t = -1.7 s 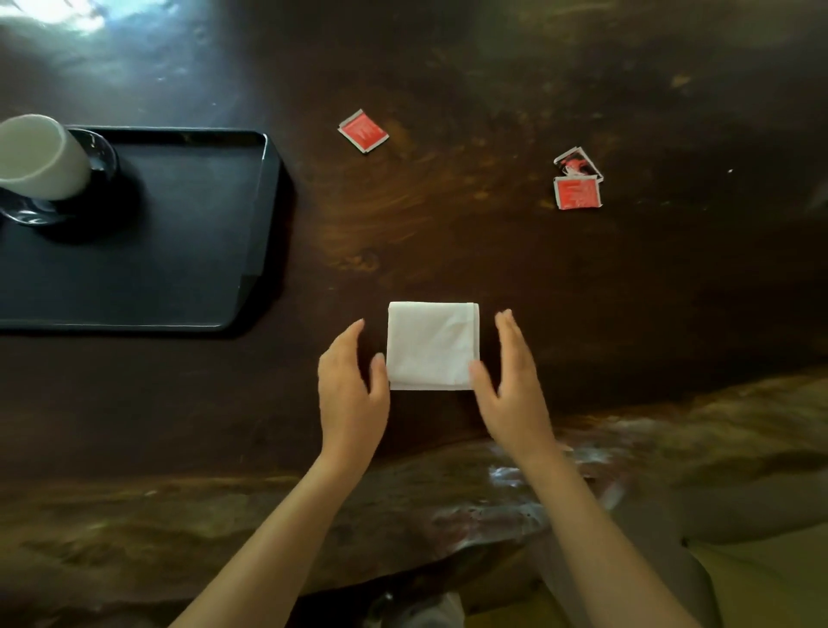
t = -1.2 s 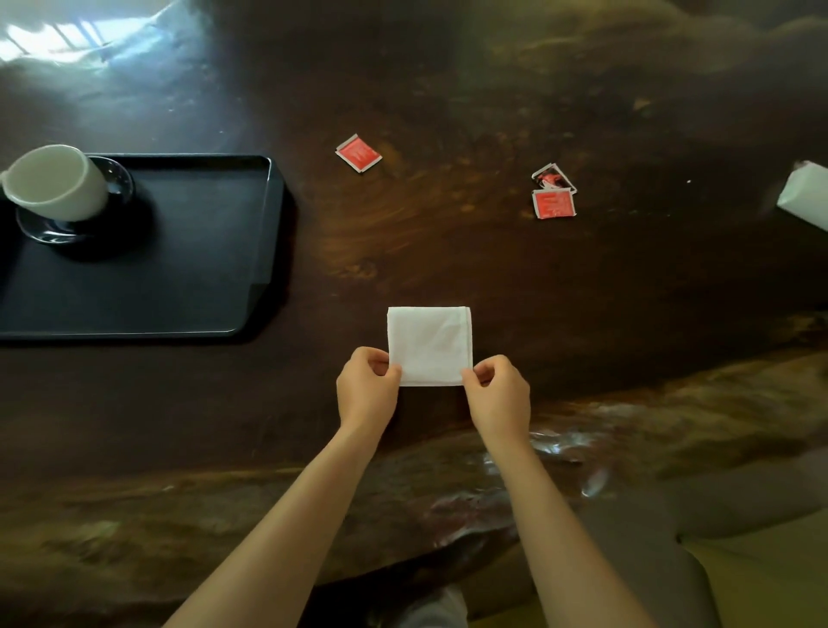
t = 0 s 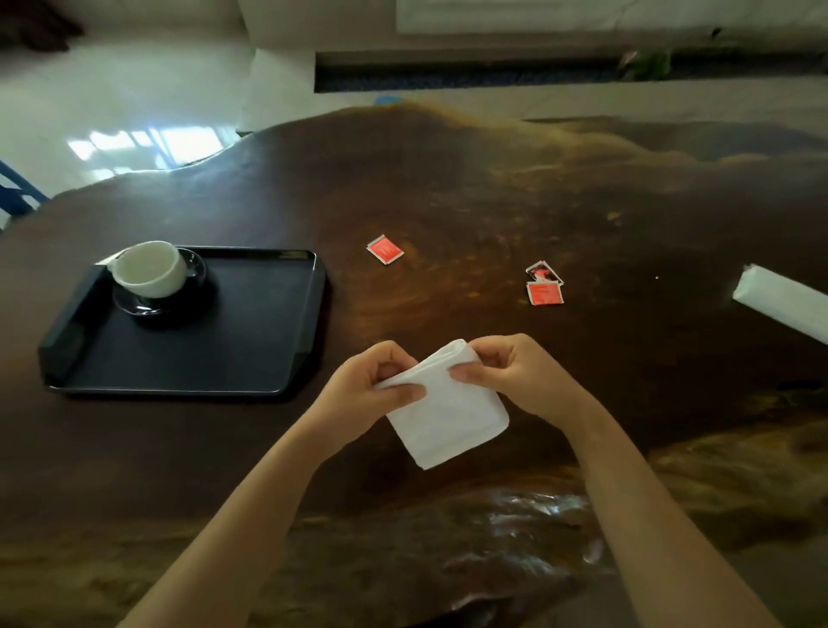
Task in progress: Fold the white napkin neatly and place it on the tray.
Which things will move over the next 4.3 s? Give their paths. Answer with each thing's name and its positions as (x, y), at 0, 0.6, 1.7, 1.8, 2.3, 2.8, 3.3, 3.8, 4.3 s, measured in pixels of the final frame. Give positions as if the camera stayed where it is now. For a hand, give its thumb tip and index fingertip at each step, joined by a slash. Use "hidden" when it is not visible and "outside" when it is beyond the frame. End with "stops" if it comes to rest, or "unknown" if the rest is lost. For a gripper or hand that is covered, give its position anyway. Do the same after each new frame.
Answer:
white folded napkin: (446, 405) (416, 379) (296, 301) (267, 312) (184, 316) (231, 289) (255, 285) stops
left hand: (424, 386)/(419, 374) (389, 325)/(392, 330) (238, 253)/(266, 263) (207, 265)/(234, 274) (132, 289)/(154, 306) (206, 300)/(211, 297) (219, 298)/(219, 290) (227, 305)/(223, 293) (233, 299)/(234, 281)
right hand: (449, 369)/(440, 358) (437, 301)/(433, 333) (299, 263)/(307, 261) (264, 279)/(273, 274) (196, 288)/(204, 302) (249, 288)/(271, 279) (276, 288)/(289, 285) (271, 301)/(288, 287) (291, 289)/(306, 273)

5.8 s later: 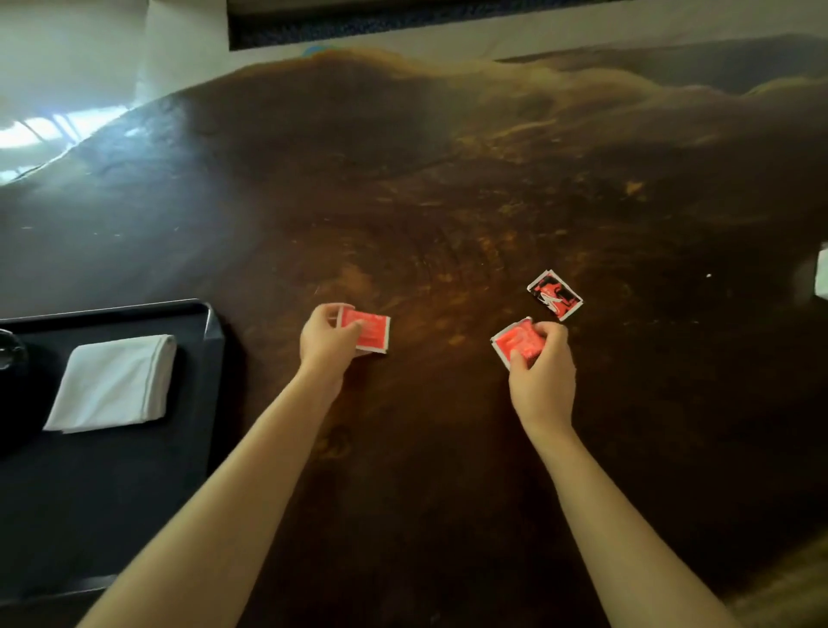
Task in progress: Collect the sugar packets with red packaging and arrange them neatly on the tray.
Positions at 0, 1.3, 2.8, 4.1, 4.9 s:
red sugar packet: (365, 330) (401, 410) hidden hidden outside
red sugar packet: (519, 343) (411, 398) (13, 617) outside outside
red sugar packet: (555, 295) (548, 292) outside outside outside
left hand: (358, 322)/(348, 306) (393, 401)/(389, 378) outside outside outside
right hand: (520, 347)/(537, 322) (547, 303)/(574, 285) outside outside outside

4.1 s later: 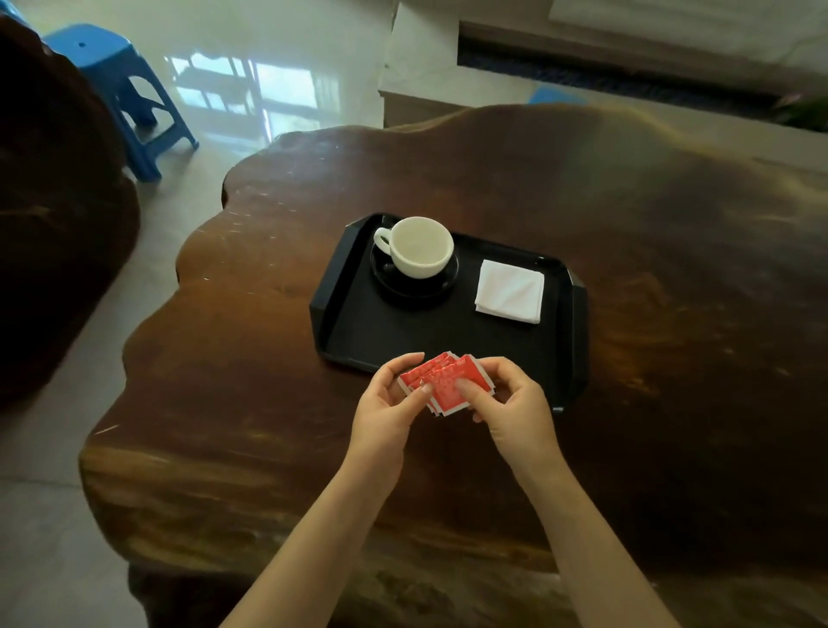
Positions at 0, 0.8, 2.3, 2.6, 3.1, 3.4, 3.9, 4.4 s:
red sugar packet: hidden (449, 320) (442, 349) (443, 352) (442, 351) (442, 351) (437, 350) (435, 355)
red sugar packet: (426, 375) (452, 342) (419, 350) (421, 353) (420, 351) (412, 348) stops
red sugar packet: (459, 385) (452, 355) (456, 362) (478, 358) (467, 360) stops
left hand: (435, 384)/(424, 354) (443, 331)/(440, 316) (434, 371)/(435, 322) (436, 372)/(437, 324) (429, 373)/(436, 317) (414, 363)/(421, 317) (415, 367)/(423, 325) (422, 370)/(433, 317)
right hand: (451, 377)/(460, 367) (457, 336)/(457, 329) (455, 351)/(463, 333) (487, 350)/(494, 330) (465, 351)/(484, 326) (438, 373)/(454, 318) (435, 367)/(443, 327) (445, 375)/(462, 317)

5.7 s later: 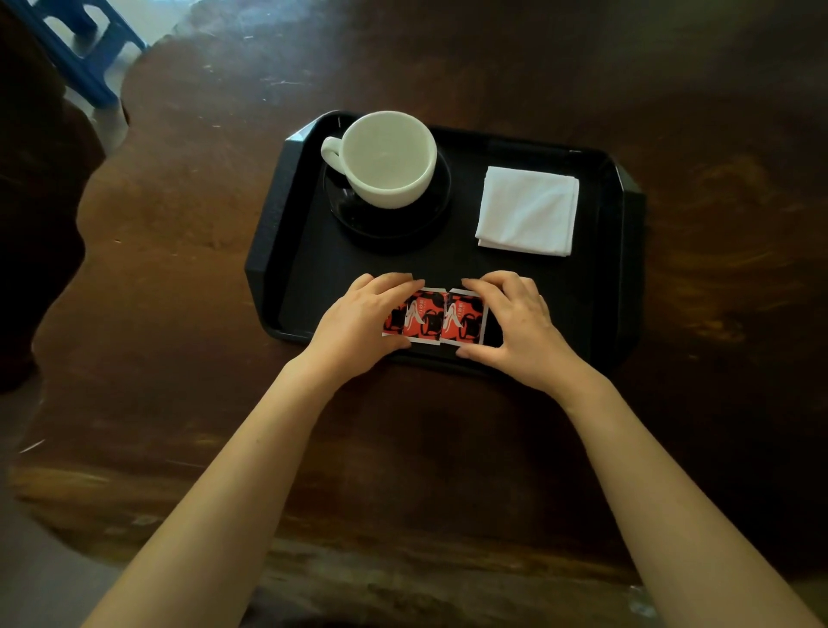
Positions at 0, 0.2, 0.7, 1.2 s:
left hand: (409, 334)/(422, 268) (401, 333)/(413, 265) (385, 333)/(377, 266) (407, 332)/(407, 272)

